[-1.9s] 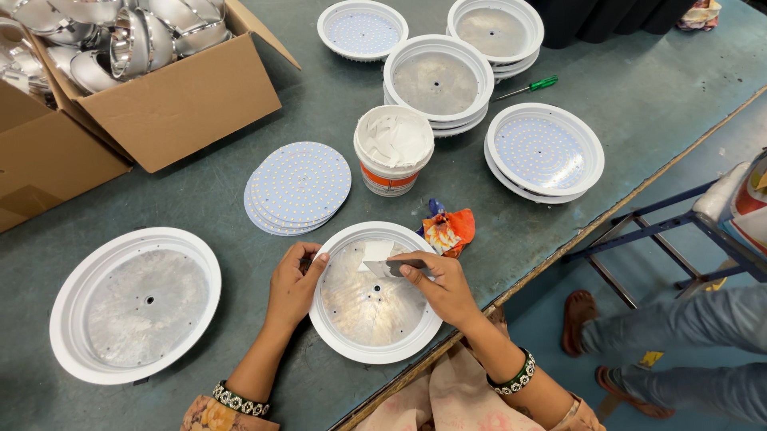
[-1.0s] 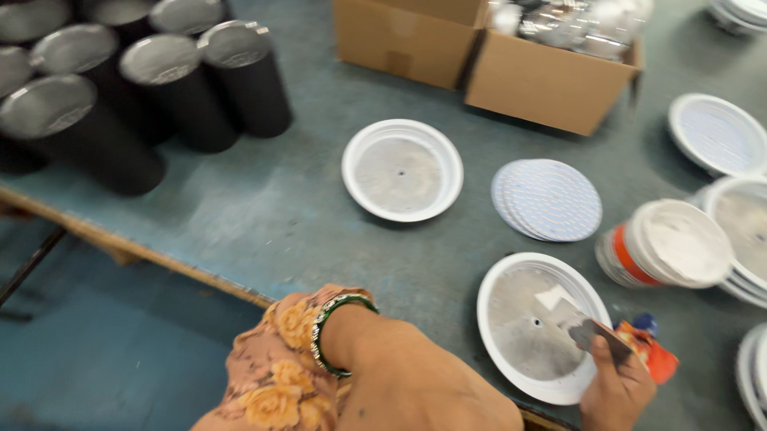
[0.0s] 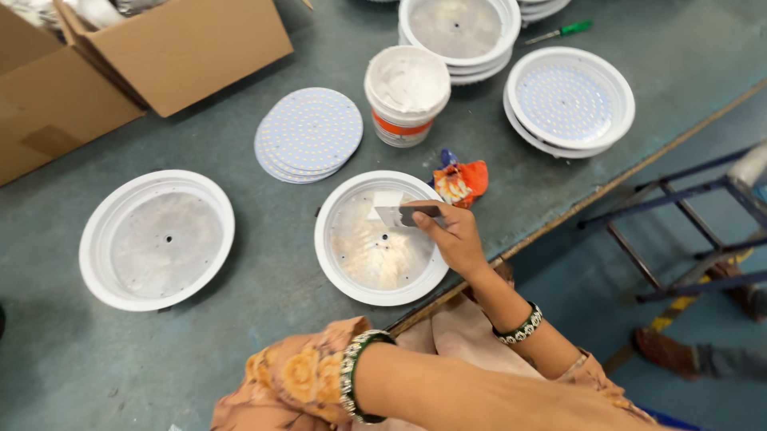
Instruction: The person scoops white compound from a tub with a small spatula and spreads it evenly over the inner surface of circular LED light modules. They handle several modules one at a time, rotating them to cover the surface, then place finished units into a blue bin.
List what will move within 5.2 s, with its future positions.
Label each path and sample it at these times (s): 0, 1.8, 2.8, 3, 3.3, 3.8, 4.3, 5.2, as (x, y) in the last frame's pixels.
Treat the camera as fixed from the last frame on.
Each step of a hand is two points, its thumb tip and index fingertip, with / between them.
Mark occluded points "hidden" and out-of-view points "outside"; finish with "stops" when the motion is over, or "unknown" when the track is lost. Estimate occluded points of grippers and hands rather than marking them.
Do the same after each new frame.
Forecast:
small metal spatula: (405, 215) (420, 219) (431, 117) (403, 56) (376, 66) (394, 55) (394, 81) (512, 2)
left hand: (495, 363)/(503, 335) (323, 223)/(317, 210) (317, 208)/(316, 205) (318, 206)/(318, 203) (315, 202)/(316, 201) (318, 200)/(317, 198) stops
right hand: (414, 215)/(407, 206) (421, 227)/(414, 216) (436, 120)/(429, 108) (406, 65)/(393, 58) (393, 70)/(382, 70) (401, 54)/(393, 48) (403, 83)/(388, 73) outside

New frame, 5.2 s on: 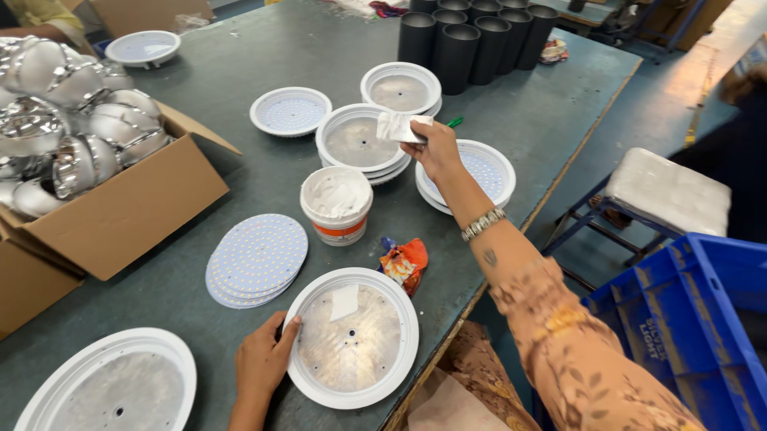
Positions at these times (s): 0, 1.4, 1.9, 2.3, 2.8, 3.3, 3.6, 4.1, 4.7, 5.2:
small metal spatula: (404, 128) (355, 288) (362, 291) (370, 286) (365, 287) (382, 288) (382, 289) (375, 292) (335, 308) (311, 309)
left hand: (296, 318)/(295, 318) (287, 324)/(286, 319) (296, 319)/(285, 311) (307, 309)/(302, 295) (297, 314)/(293, 301) (306, 321)/(305, 309) (296, 332)/(291, 318) (297, 326)/(295, 311) (295, 323)/(295, 311) (287, 322)/(286, 312)
right hand: (414, 121)/(409, 121) (368, 280)/(358, 276) (377, 283)/(369, 275) (356, 282)/(351, 273) (380, 284)/(374, 275) (395, 283)/(385, 278) (390, 289)/(379, 281) (385, 288)/(376, 282) (362, 314)/(346, 305) (333, 313)/(314, 312)

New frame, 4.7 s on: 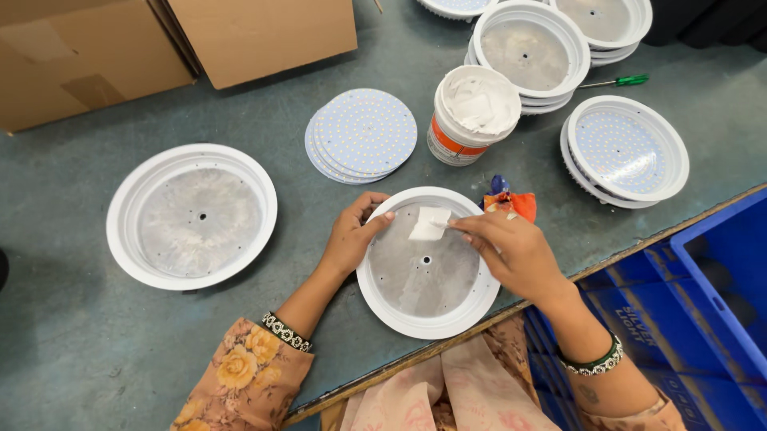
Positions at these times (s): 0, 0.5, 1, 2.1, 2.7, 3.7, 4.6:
small metal spatula: (446, 221) (426, 210) (426, 225) (457, 270) (453, 224) (445, 238) (452, 220)
round white LED housing with metal base: (428, 262) (424, 252) (427, 252) (430, 256) (425, 235) stops
left hand: (392, 215)/(394, 203) (386, 211)/(386, 200) (388, 212)/(389, 198) (389, 214)/(389, 201) (379, 205)/(379, 195) stops
right hand: (469, 241)/(459, 225) (444, 226)/(429, 215) (445, 249)/(425, 232) (478, 299)/(457, 275) (476, 243)/(454, 229) (457, 255)/(445, 241) (468, 234)/(454, 220)

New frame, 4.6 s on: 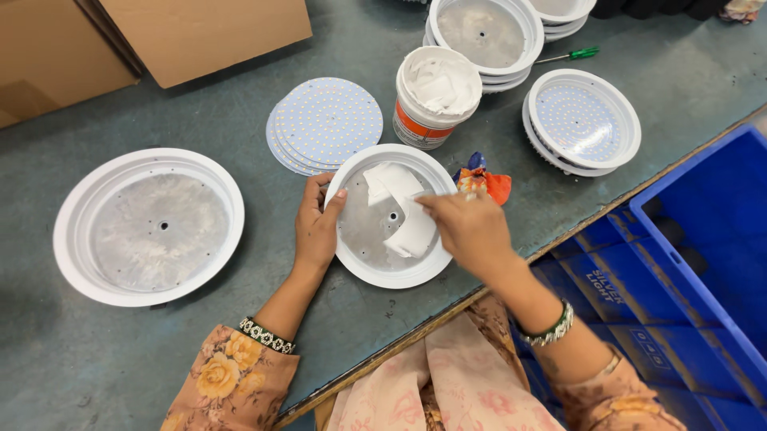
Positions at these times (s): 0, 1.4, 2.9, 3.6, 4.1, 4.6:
small metal spatula: (419, 200) (375, 171) (411, 241) (363, 251) (383, 204) (402, 229)
left hand: (343, 192)/(340, 179) (333, 182)/(341, 175) (329, 184)/(341, 180) stops
right hand: (436, 213)/(421, 200) (380, 176)/(373, 168) (450, 238)/(412, 239) (397, 259)/(364, 251) (413, 211)/(385, 206) (430, 245)/(403, 231)

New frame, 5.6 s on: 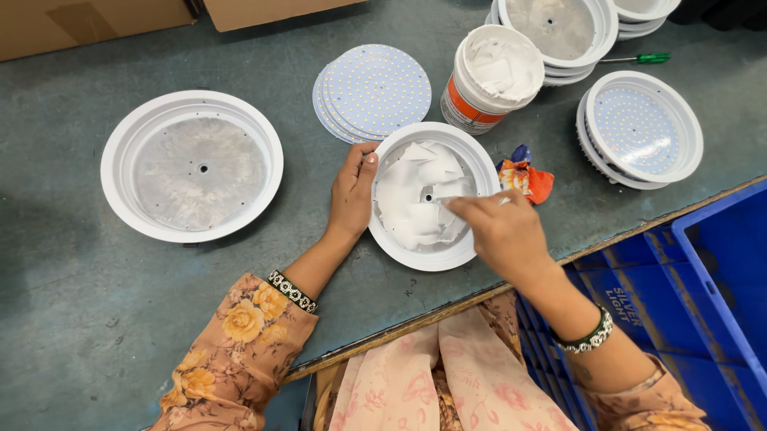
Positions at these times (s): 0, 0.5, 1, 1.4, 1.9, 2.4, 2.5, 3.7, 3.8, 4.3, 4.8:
small metal spatula: (446, 202) (457, 182) (434, 163) (422, 145) (393, 218) (430, 157) (423, 152) (415, 142) (397, 150) (424, 234) (461, 166)
right hand: (478, 214)/(452, 201) (480, 196)/(464, 179) (451, 178)/(439, 164) (436, 160)/(423, 146) (409, 245)/(390, 226) (462, 172)/(437, 158) (449, 175)/(423, 160) (428, 157)/(415, 143) (418, 171)/(397, 153) (454, 257)/(431, 247) (505, 173)/(469, 168)

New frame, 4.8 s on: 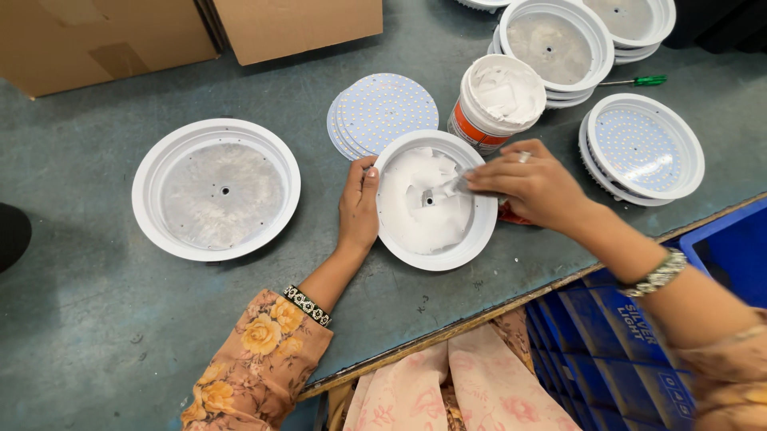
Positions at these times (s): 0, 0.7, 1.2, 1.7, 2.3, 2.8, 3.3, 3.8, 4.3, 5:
small metal spatula: (463, 183) (464, 190) (445, 179) (455, 216) (466, 214) (453, 183) (460, 181) (446, 247) (454, 217) (409, 194)
right hand: (506, 190)/(470, 186) (500, 208)/(468, 198) (477, 193)/(451, 180) (495, 224)/(459, 215) (492, 241)/(468, 220) (485, 193)/(460, 187) (496, 194)/(470, 183) (470, 270)/(449, 245) (473, 237)/(454, 217) (431, 210)/(408, 196)

